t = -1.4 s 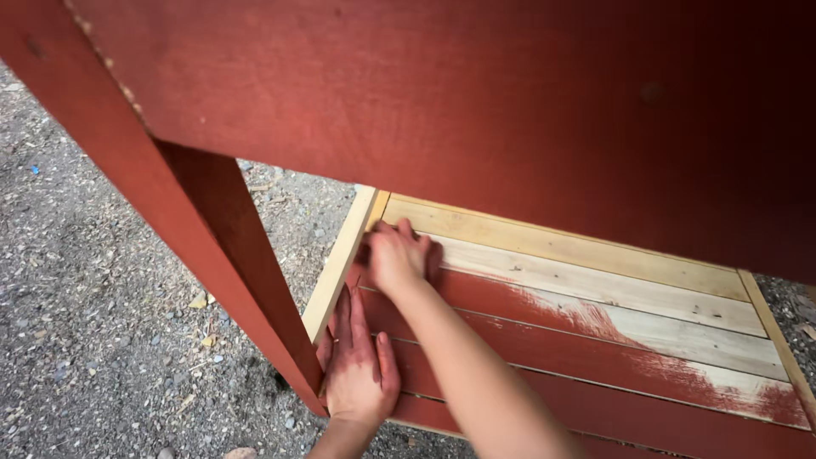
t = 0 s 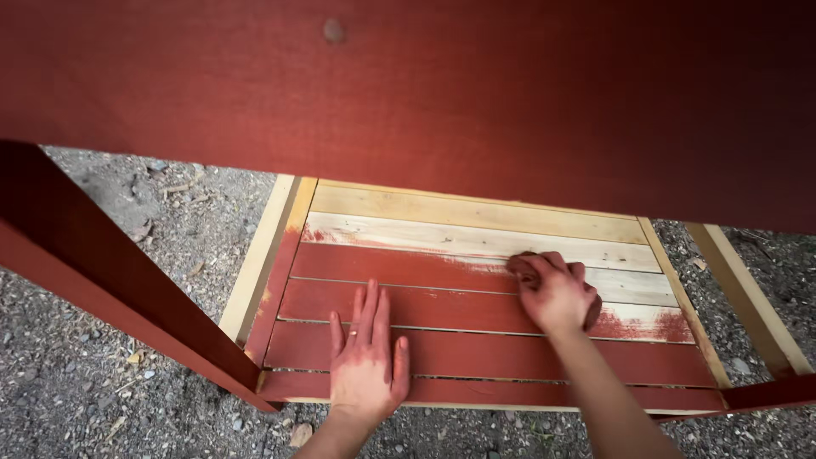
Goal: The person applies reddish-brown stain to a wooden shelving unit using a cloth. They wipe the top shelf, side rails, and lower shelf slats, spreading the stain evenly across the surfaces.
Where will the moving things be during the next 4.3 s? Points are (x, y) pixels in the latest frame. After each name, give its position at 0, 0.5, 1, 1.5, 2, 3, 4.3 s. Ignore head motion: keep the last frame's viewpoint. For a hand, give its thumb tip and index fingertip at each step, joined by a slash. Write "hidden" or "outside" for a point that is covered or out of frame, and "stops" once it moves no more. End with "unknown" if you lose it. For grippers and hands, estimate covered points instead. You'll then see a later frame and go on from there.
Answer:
stain-soaked reddish-brown cloth: (527, 270) (367, 281) (440, 275) (446, 308) (470, 312) (367, 276) (568, 281)
left hand: (397, 337)/(372, 288) (369, 328)/(332, 285) (381, 324)/(352, 281) (381, 323)/(353, 281) (381, 322)/(354, 280) (376, 322)/(340, 279) (374, 326)/(338, 285)
right hand: (521, 282)/(516, 262) (386, 292)/(366, 269) (442, 298)/(434, 280) (443, 316)/(435, 298) (467, 311)/(459, 294) (387, 285)/(370, 255) (542, 267)/(548, 254)

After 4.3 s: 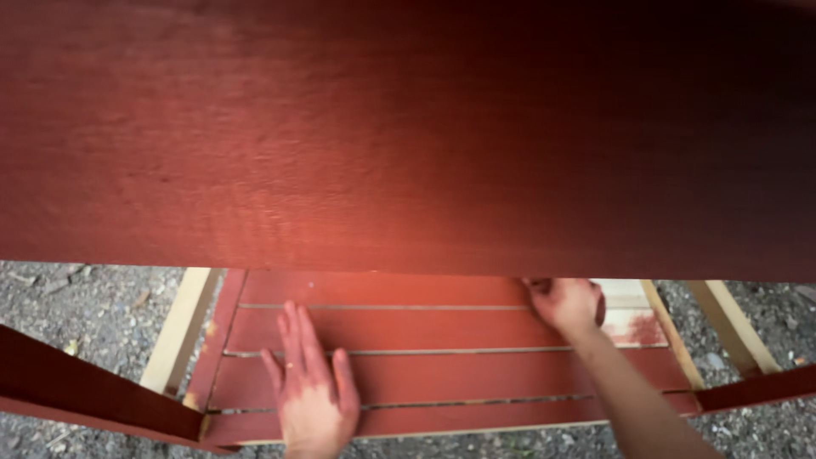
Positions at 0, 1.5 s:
stain-soaked reddish-brown cloth: (541, 288) (460, 306)
right hand: (514, 275)/(519, 261) (431, 351)/(420, 318)

